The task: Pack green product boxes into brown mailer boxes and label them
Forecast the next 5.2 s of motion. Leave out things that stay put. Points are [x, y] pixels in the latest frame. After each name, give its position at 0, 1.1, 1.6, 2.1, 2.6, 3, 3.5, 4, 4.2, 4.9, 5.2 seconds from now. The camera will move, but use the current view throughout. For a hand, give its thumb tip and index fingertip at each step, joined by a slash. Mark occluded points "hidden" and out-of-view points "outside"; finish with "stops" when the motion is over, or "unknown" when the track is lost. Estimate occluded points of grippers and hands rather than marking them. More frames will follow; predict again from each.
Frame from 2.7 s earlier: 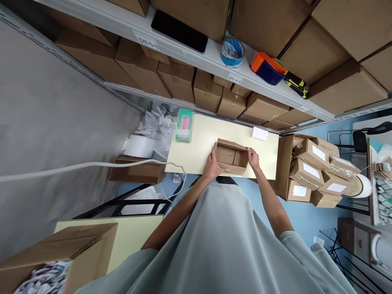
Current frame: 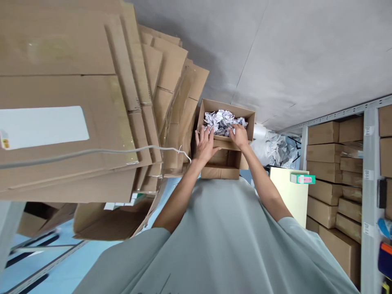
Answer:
crumpled white paper ball: hidden [240, 136] [234, 159] stops
crumpled white paper ball: hidden hidden hidden hidden [228, 118] [240, 123] [225, 157] [222, 155] stops
crumpled white paper ball: hidden hidden hidden hidden hidden hidden hidden hidden [216, 117] [230, 144] [214, 157]
left hand: [223, 147]/[214, 128] [222, 148]/[213, 131] [223, 147]/[213, 127] [222, 147]/[212, 127] [223, 147]/[213, 127] [222, 146]/[212, 127] [222, 147]/[212, 127] [221, 147]/[212, 128] [221, 147]/[212, 128] [222, 143]/[214, 128] [213, 138]/[214, 130]
right hand: [229, 127]/[230, 127] [238, 134]/[237, 134] [236, 159]/[234, 160] [238, 130]/[239, 126] [228, 126]/[226, 123] [237, 123]/[235, 124] [229, 156]/[228, 157] [226, 125]/[226, 123] [217, 119]/[218, 112] [227, 147]/[231, 139] [214, 164]/[215, 155]

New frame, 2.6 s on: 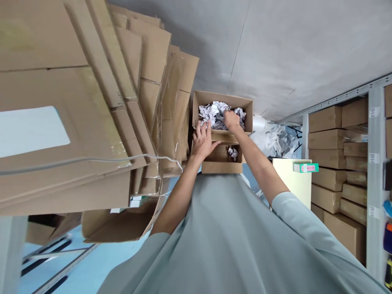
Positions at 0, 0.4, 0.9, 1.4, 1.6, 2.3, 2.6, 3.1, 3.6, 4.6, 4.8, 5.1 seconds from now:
small brown mailer box: [223, 154] [223, 154] [223, 154] [223, 154] [223, 154] [223, 154] [223, 154] [224, 155] [245, 168] [291, 204] [297, 204] [297, 203]
crumpled white paper ball: [233, 153] [233, 153] [233, 153] [233, 153] [233, 153] [233, 153] [233, 153] [234, 155] [258, 173] [298, 217] [298, 213] hidden
crumpled white paper ball: [225, 110] [237, 113] [225, 152] [221, 149] [221, 149] [221, 149] [221, 149] [223, 150] [243, 163] [283, 196] stops
crumpled white paper ball: hidden hidden hidden hidden [212, 110] [229, 137] [213, 153] [214, 152] [234, 161] [284, 192] stops
left hand: [222, 141]/[209, 121] [221, 140]/[209, 121] [221, 142]/[208, 121] [220, 141]/[208, 122] [220, 141]/[208, 122] [221, 137]/[211, 122] [211, 132]/[211, 123] [210, 160]/[203, 149] [229, 165]/[226, 154] [289, 192]/[290, 188] [298, 190]/[300, 185] [291, 198]/[292, 195]
right hand: [225, 118]/[223, 116] [235, 114]/[232, 115] [229, 150]/[228, 151] [223, 117]/[223, 115] [213, 112]/[213, 104] [226, 141]/[229, 132] [215, 160]/[214, 150] [242, 161]/[246, 159] [263, 181]/[261, 180] [295, 224]/[293, 221] [301, 223]/[298, 220] [296, 209]/[294, 205]

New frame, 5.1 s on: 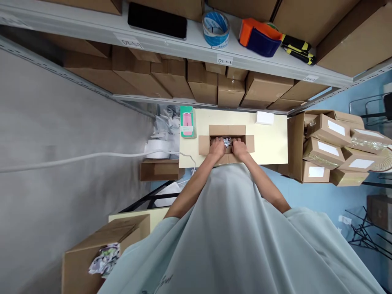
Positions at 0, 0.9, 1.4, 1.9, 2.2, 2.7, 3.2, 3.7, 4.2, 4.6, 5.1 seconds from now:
small brown mailer box: [227, 145] [227, 145] [227, 145] [227, 145] [227, 145] [227, 145] [227, 145] [227, 145] [228, 144] [229, 143] [223, 154]
green and pink product box: [187, 122] [187, 122] [187, 117] [187, 115] [218, 135] [228, 145] [230, 144] [230, 143] [229, 144] [229, 143] [224, 153]
left hand: [223, 147]/[222, 141] [196, 134]/[190, 126] [195, 132]/[179, 126] [193, 134]/[180, 127] [209, 151]/[203, 135] [215, 152]/[220, 138] [215, 150]/[221, 136] [219, 146]/[224, 137] [206, 148]/[197, 138] [206, 148]/[205, 148] [200, 167]/[200, 170]
right hand: [235, 146]/[233, 142] [220, 133]/[218, 127] [199, 127]/[198, 124] [217, 128]/[214, 121] [234, 140]/[234, 118] [242, 149]/[240, 136] [244, 149]/[241, 139] [243, 144]/[239, 140] [251, 148]/[253, 145] [250, 146]/[251, 148] [245, 146]/[248, 149]

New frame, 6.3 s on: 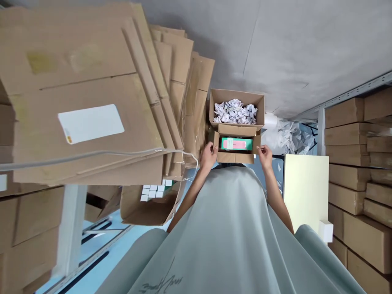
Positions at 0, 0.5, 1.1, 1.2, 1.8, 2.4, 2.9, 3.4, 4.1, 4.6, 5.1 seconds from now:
crumpled white paper ball: hidden hidden hidden [232, 112] [235, 107] [249, 139] [250, 138] [250, 138] [250, 138] [250, 138] hidden
crumpled white paper ball: hidden hidden hidden hidden hidden hidden hidden [248, 121] [240, 140] [240, 140] hidden
left hand: [216, 148]/[213, 150] [218, 145]/[217, 146] [226, 128]/[225, 126] stops
right hand: [257, 145]/[259, 150] [261, 142]/[261, 146] [242, 116]/[239, 113] [234, 117]/[230, 112] [233, 110]/[235, 105] [250, 137]/[253, 136] [240, 122]/[240, 117] [248, 124]/[246, 118] [247, 114]/[246, 111] [248, 105]/[247, 104] [233, 134]/[230, 133]

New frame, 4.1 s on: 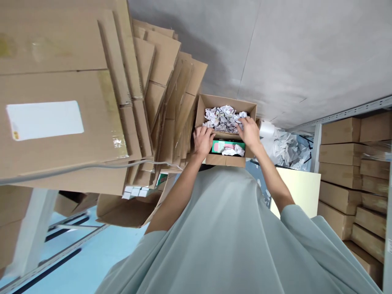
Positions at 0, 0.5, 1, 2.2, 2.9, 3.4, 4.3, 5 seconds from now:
small brown mailer box: [227, 150] [227, 150] [227, 150] [227, 152] [253, 195] [293, 238] [301, 239] [298, 236]
green and pink product box: [228, 147] [228, 147] hidden [228, 148] [254, 189] [289, 230] [299, 233] [299, 233]
crumpled white paper ball: [239, 150] [239, 150] hidden [238, 153] [260, 199] [286, 241] hidden hidden
crumpled white paper ball: [228, 151] [228, 151] hidden [229, 154] [251, 195] [284, 233] [290, 232] [290, 232]
crumpled white paper ball: hidden hidden [217, 148] [218, 148] [246, 182] [288, 221] [298, 229] [298, 229]
left hand: [214, 135]/[215, 133] [214, 135]/[215, 133] [214, 136]/[215, 133] [204, 149]/[198, 146] [236, 175]/[234, 172] [288, 212]/[283, 206] [295, 227]/[298, 224] [277, 222]/[290, 221]
right hand: [237, 125]/[237, 121] [241, 115]/[241, 114] [220, 144]/[218, 143] [252, 151]/[252, 151] [275, 212]/[270, 213] [295, 261]/[287, 256] [290, 244]/[290, 239] [277, 245]/[292, 240]

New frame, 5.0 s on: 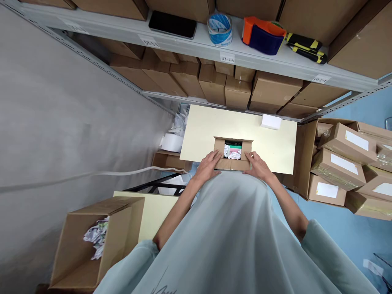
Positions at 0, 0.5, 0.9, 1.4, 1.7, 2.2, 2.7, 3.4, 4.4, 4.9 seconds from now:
orange and blue tape dispenser: [264, 36] [264, 36] [264, 36] [264, 36] [264, 36] [264, 36] [260, 31] [257, 54] [244, 151] [242, 164]
left hand: [222, 172]/[223, 155] [220, 149]/[214, 132] [219, 151]/[222, 146] [222, 147]/[222, 145] [221, 146]/[221, 145] [224, 138]/[225, 135] [250, 50]/[254, 32] [244, 87]/[244, 69] [226, 147]/[227, 147] [224, 162]/[224, 165]
right hand: [244, 172]/[243, 154] [247, 152]/[254, 138] [247, 154]/[246, 149] [245, 150]/[246, 147] [245, 150]/[245, 147] [243, 145]/[242, 142] [259, 45]/[264, 32] [254, 65]/[257, 60] [244, 160]/[246, 156] [244, 174]/[251, 172]

